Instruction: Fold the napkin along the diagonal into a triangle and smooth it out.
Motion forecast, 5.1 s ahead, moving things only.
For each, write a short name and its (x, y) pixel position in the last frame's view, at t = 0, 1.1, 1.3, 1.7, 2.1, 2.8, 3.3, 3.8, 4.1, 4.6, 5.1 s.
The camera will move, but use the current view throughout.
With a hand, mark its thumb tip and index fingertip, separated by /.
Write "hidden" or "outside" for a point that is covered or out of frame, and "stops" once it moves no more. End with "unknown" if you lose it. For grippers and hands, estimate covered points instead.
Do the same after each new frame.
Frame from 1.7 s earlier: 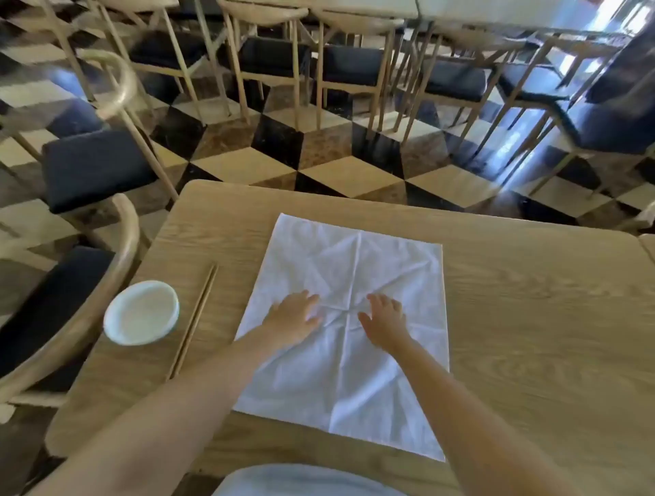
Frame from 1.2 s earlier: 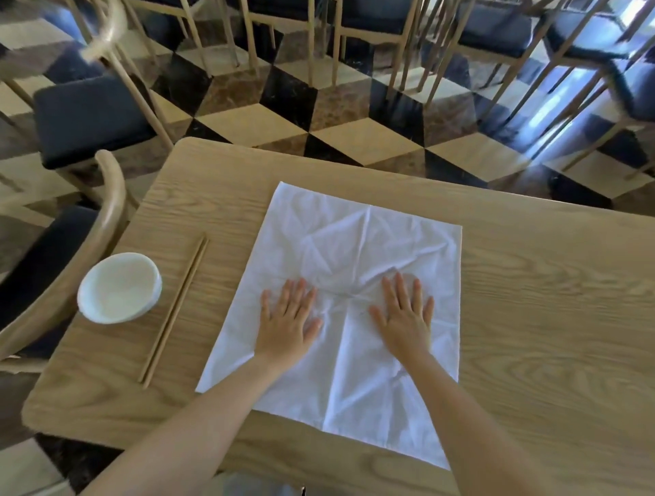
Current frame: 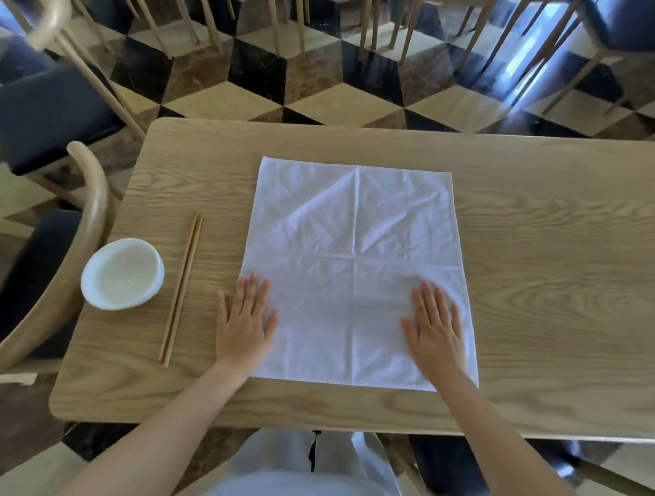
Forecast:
white cloth napkin: (354, 268) (352, 269) (351, 267) (353, 268) (352, 268) (351, 271) (353, 269) (360, 263) (378, 299) (382, 299) (383, 302)
left hand: (274, 308)/(261, 278) (329, 292)/(327, 262) (338, 264)/(337, 237) (328, 218)/(320, 192) (306, 185)/(293, 161) (273, 172)/(251, 150) (285, 177)/(284, 179) (398, 282)/(392, 280) (458, 344)/(459, 331) (447, 367)/(454, 353) (443, 383)/(447, 389)
right hand: (408, 315)/(423, 287) (372, 291)/(385, 265) (350, 265)/(358, 240) (368, 224)/(377, 199) (390, 194)/(398, 172) (371, 199)/(390, 177) (388, 265)/(401, 241) (439, 306)/(427, 297) (465, 334)/(450, 345) (475, 371)/(475, 378) (479, 383)/(476, 389)

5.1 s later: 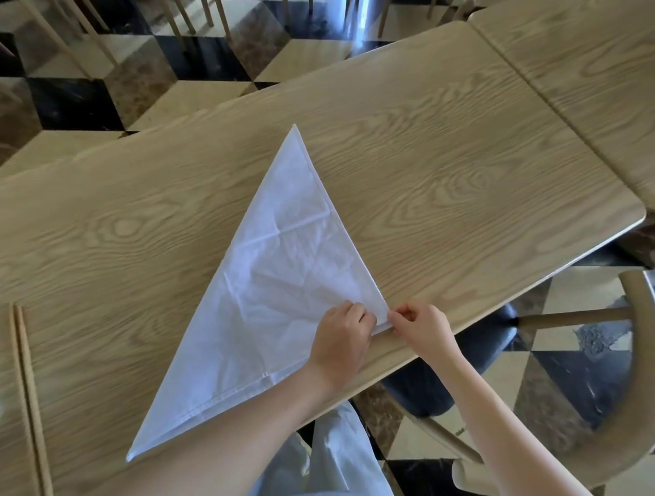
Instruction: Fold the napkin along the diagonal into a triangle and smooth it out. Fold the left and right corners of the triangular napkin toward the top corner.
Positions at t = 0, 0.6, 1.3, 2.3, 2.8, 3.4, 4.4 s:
white cloth napkin: (271, 288) (277, 290) (283, 290) (241, 285) (228, 283) (232, 278) (237, 282)
left hand: (361, 334)/(364, 338) (375, 338)/(369, 337) (245, 260)/(233, 266) (125, 315)/(112, 322) (97, 293)/(95, 288) (237, 287)/(212, 261) (223, 254)/(210, 226)
right hand: (391, 314)/(391, 322) (396, 322)/(393, 322) (396, 325)/(397, 329) (333, 353)/(338, 364) (299, 346)/(307, 357) (239, 260)/(230, 233) (287, 188)/(280, 188)

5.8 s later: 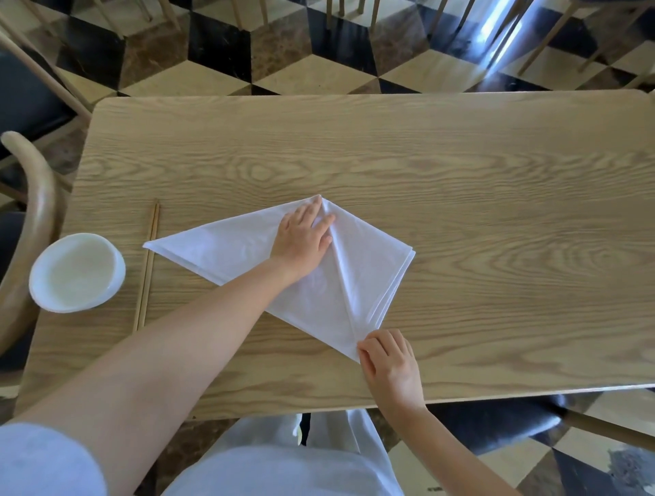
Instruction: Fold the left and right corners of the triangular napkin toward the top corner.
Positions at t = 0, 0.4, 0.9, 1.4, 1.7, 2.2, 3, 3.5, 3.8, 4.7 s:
white cloth napkin: (322, 274) (308, 264) (307, 262) (305, 265) (309, 265) (310, 270) (326, 280) (326, 273) (318, 265) (322, 262)
left hand: (326, 234)/(330, 214) (358, 283)/(354, 248) (368, 324)/(355, 289) (368, 327)/(356, 290) (358, 307)/(361, 289) (242, 226)/(235, 201) (288, 270)/(285, 256) (256, 249)/(249, 258) (208, 236)/(192, 242) (303, 316)/(317, 302)
right hand: (374, 349)/(368, 356) (384, 274)/(382, 259) (352, 258)/(343, 231) (324, 208)/(317, 183) (340, 251)/(333, 224) (333, 257)/(332, 228) (332, 219)/(328, 202) (318, 199)/(317, 198) (315, 194)/(315, 198) (323, 183)/(317, 185)

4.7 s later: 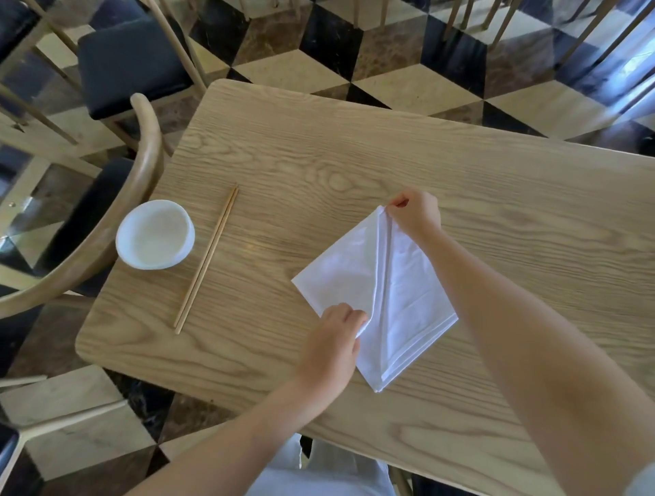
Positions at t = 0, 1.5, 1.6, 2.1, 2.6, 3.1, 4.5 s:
white cloth napkin: (375, 291) (381, 291) (382, 292) (382, 294) (383, 297) (382, 299) (387, 299)
left hand: (340, 342)/(358, 332) (369, 378)/(372, 378) (370, 378)/(374, 379) (373, 379)/(376, 379) (373, 383)/(380, 379) (376, 372)/(383, 363) (375, 219)/(372, 228)
right hand: (398, 209)/(391, 208) (378, 374)/(389, 361) (383, 376)/(390, 365) (381, 373)/(389, 374) (393, 378)/(390, 382) (409, 270)/(402, 260) (402, 197)/(395, 207)

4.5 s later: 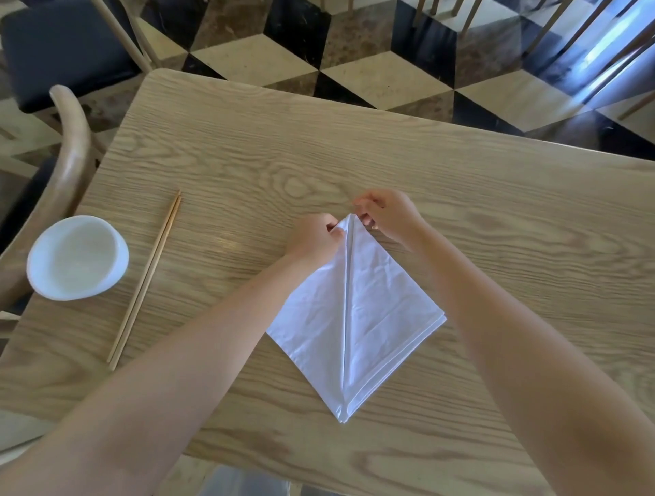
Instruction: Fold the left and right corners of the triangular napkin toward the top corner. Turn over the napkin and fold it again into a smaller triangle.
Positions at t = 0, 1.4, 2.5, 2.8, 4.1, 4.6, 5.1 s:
white cloth napkin: (350, 315) (347, 292) (345, 294) (345, 294) (410, 265) (388, 313) (345, 241)
left hand: (335, 228)/(332, 239) (357, 339)/(340, 306) (303, 358)/(310, 335) (304, 364)/(311, 337) (331, 251)/(303, 253) (283, 268)/(249, 288) (272, 211)/(273, 210)
right hand: (363, 204)/(356, 214) (360, 287)/(361, 256) (358, 410)/(338, 371) (364, 406)/(345, 384) (455, 184)/(449, 177) (450, 186)/(449, 164) (370, 146)/(377, 150)

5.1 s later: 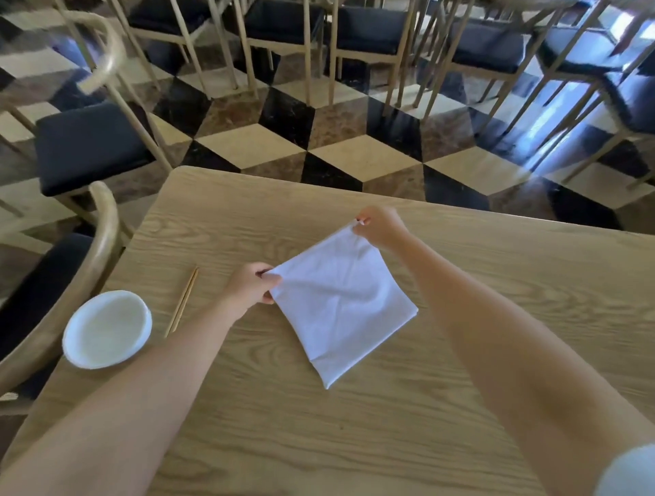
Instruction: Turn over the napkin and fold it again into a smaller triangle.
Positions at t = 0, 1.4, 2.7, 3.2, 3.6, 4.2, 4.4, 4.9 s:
white cloth napkin: (342, 302) (329, 299) (331, 267) stops
left hand: (279, 279)/(280, 277) (243, 308)/(263, 303) (268, 268)/(269, 271) (265, 272)/(265, 266) (330, 284)/(328, 254) (338, 270)/(341, 240) (338, 275)/(340, 242) (305, 285)/(308, 264)
right hand: (358, 224)/(363, 226) (394, 323)/(389, 318) (393, 280)/(389, 279) (395, 282)/(395, 281) (337, 273)/(339, 246) (352, 286)/(352, 259) (382, 307)/(385, 276) (405, 305)/(400, 297)

